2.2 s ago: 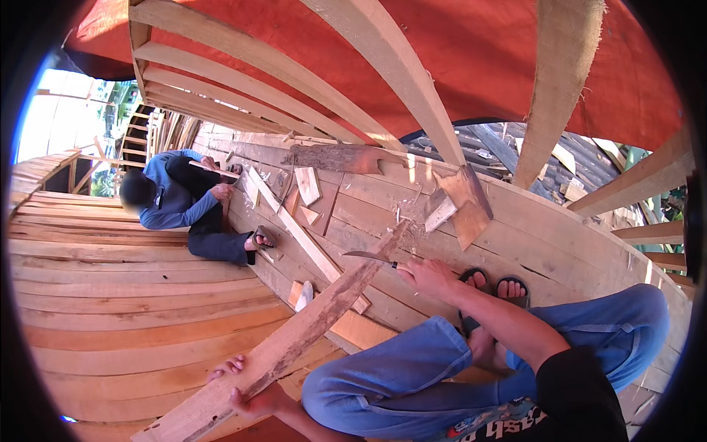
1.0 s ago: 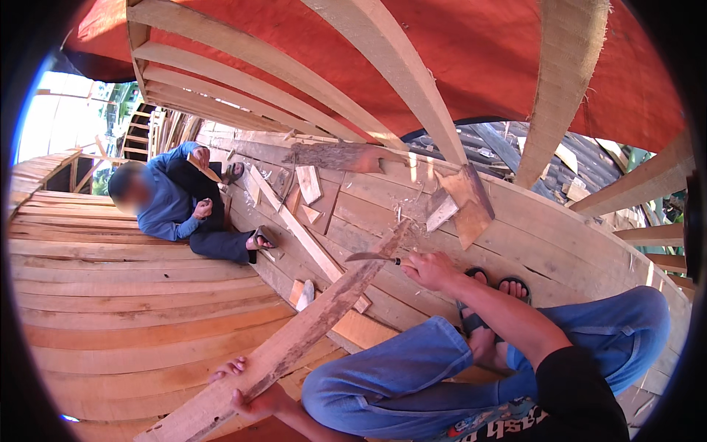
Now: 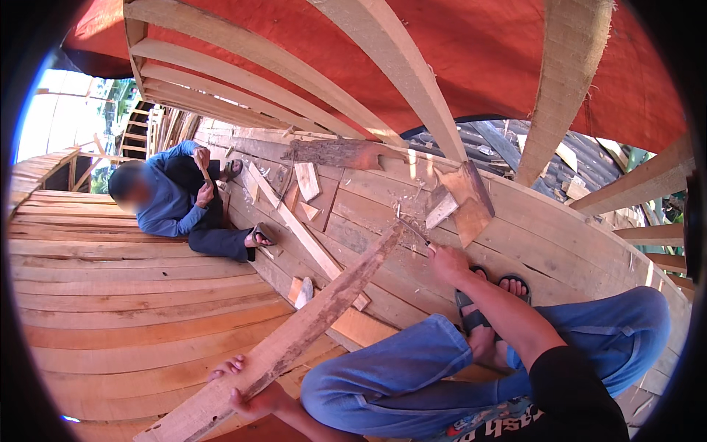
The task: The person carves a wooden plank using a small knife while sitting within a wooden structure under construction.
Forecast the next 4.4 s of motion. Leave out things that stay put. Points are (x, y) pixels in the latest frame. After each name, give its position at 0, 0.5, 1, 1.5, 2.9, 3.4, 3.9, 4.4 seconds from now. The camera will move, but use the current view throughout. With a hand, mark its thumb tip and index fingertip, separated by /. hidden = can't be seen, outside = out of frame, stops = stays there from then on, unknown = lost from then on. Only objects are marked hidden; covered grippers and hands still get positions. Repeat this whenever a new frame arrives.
long tapered wooden plank: (285, 346) (284, 346) (284, 347) (286, 345) (284, 346) (284, 345) (285, 347) (257, 372)
small curved knife: (423, 238) (407, 241) (395, 249) (404, 245) (404, 243) (409, 245) (392, 254) (405, 253)
right hand: (427, 250)/(437, 257) (416, 255)/(428, 257) (410, 260)/(421, 261) (415, 256)/(428, 257) (417, 255)/(430, 257) (418, 256)/(431, 256) (409, 267)/(418, 263) (415, 267)/(424, 265)

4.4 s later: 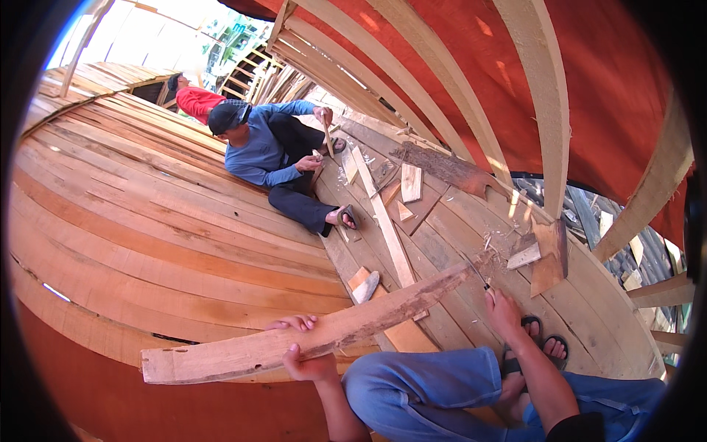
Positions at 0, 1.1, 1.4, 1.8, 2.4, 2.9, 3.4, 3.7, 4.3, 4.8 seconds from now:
long tapered wooden plank: (320, 335) (333, 330) (337, 328) (335, 328) (337, 327) (334, 328) (332, 330) (326, 332) (331, 329) (332, 328)
small curved knife: (483, 281) (485, 274) (497, 271) (487, 272) (499, 268) (480, 274) (483, 273) (470, 277) (473, 273) (490, 269)
right hand: (487, 297)/(494, 298) (490, 292)/(498, 293) (499, 284)/(508, 286) (491, 287)/(499, 290) (501, 280)/(510, 282) (486, 291)/(495, 292) (490, 287)/(499, 289) (478, 295)/(487, 296) (479, 290)/(488, 292) (496, 284)/(504, 287)

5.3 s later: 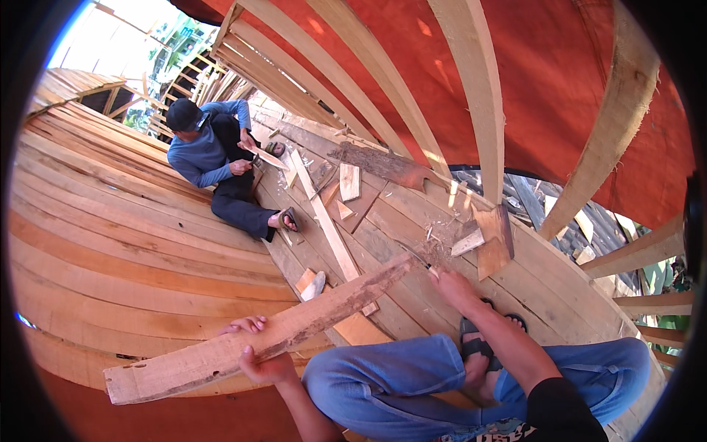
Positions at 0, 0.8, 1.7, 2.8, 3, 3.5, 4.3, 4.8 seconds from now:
small curved knife: (423, 262) (430, 261) (430, 267) (433, 263) (427, 265) (436, 263) (440, 260) (425, 263)

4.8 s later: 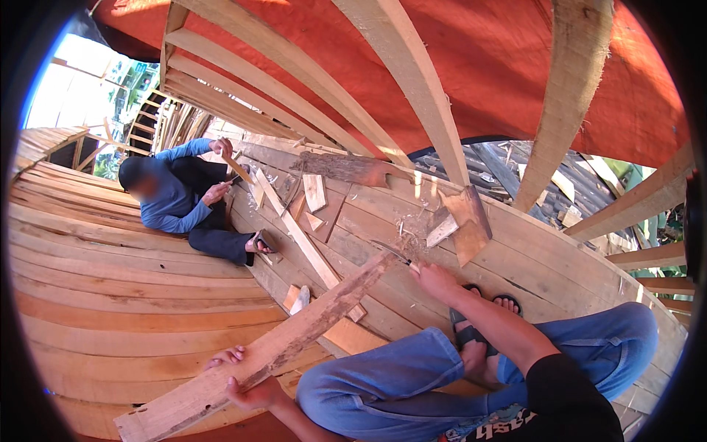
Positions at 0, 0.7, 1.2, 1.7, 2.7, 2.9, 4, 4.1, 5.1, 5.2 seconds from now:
small curved knife: (402, 257) (420, 252) (404, 257) (418, 251) (422, 251) (403, 258) (421, 250) (418, 253) (407, 251) (415, 251)
right hand: (416, 269)/(427, 270) (422, 267)/(430, 267) (414, 273)/(424, 273) (419, 269)/(429, 267) (424, 268)/(432, 268) (418, 272)/(426, 270) (425, 268)/(434, 266) (422, 271)/(431, 268) (429, 273)/(421, 255) (433, 273)/(425, 255)

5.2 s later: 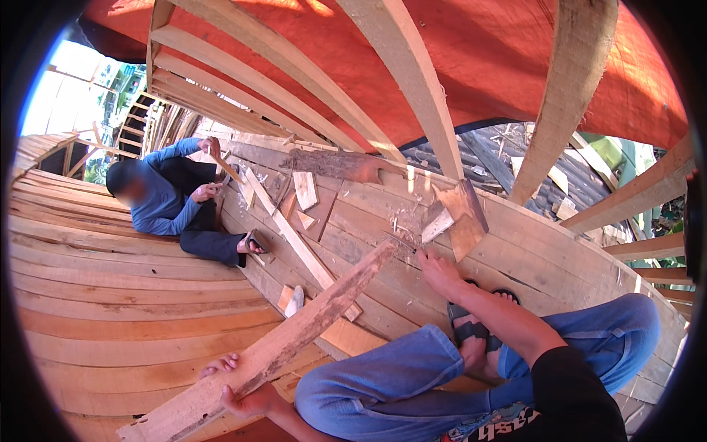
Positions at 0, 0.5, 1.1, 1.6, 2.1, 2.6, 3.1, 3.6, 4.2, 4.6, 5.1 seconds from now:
small curved knife: (410, 248) (386, 260) (389, 257) (410, 244) (386, 263) (384, 262) (388, 262) (397, 255) (401, 259) (391, 267) (414, 250)
right hand: (429, 269)/(421, 252) (415, 277)/(405, 265) (418, 273)/(407, 262) (424, 265)/(415, 251) (407, 283)/(402, 271) (405, 281)/(403, 272) (413, 278)/(409, 265) (415, 275)/(409, 263) (418, 279)/(416, 267) (414, 282)/(412, 270) (423, 277)/(421, 264)

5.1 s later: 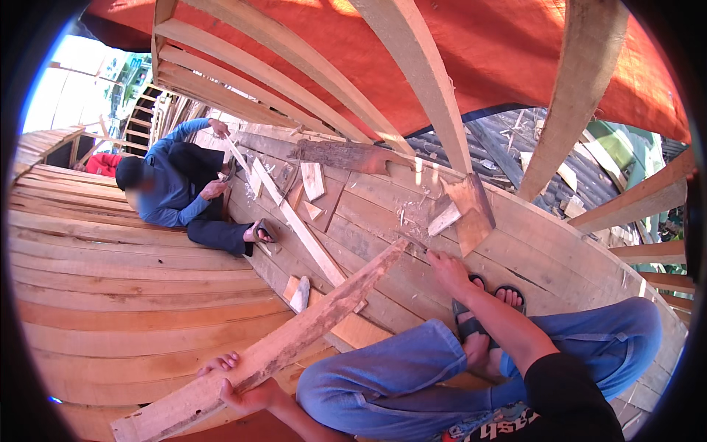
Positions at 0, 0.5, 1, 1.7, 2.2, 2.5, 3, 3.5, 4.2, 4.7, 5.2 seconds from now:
long tapered wooden plank: (274, 350) (275, 350) (273, 351) (261, 362) (259, 361) (255, 347) (262, 323) (261, 326) (265, 336) stops
small curved knife: (420, 244) (420, 244) (402, 255) (400, 256) (424, 246) (384, 271) (377, 282) (366, 294) (373, 287) (374, 285) (379, 281)
left hand: (222, 382)/(205, 366) (221, 382)/(204, 366) (220, 383)/(205, 367) (223, 383)/(203, 366) (227, 378)/(207, 361) (217, 366)/(196, 346) (204, 350)/(197, 330) (204, 355)/(199, 337) (215, 374)/(204, 351) stops
right hand: (428, 271)/(426, 259) (432, 263)/(432, 253) (423, 272)/(421, 260) (424, 268)/(423, 260) (431, 261)/(434, 254) (398, 287)/(403, 281) (389, 297)/(396, 296) (376, 309)/(387, 309) (386, 300)/(394, 306) (387, 295)/(395, 300) (389, 293)/(396, 299)

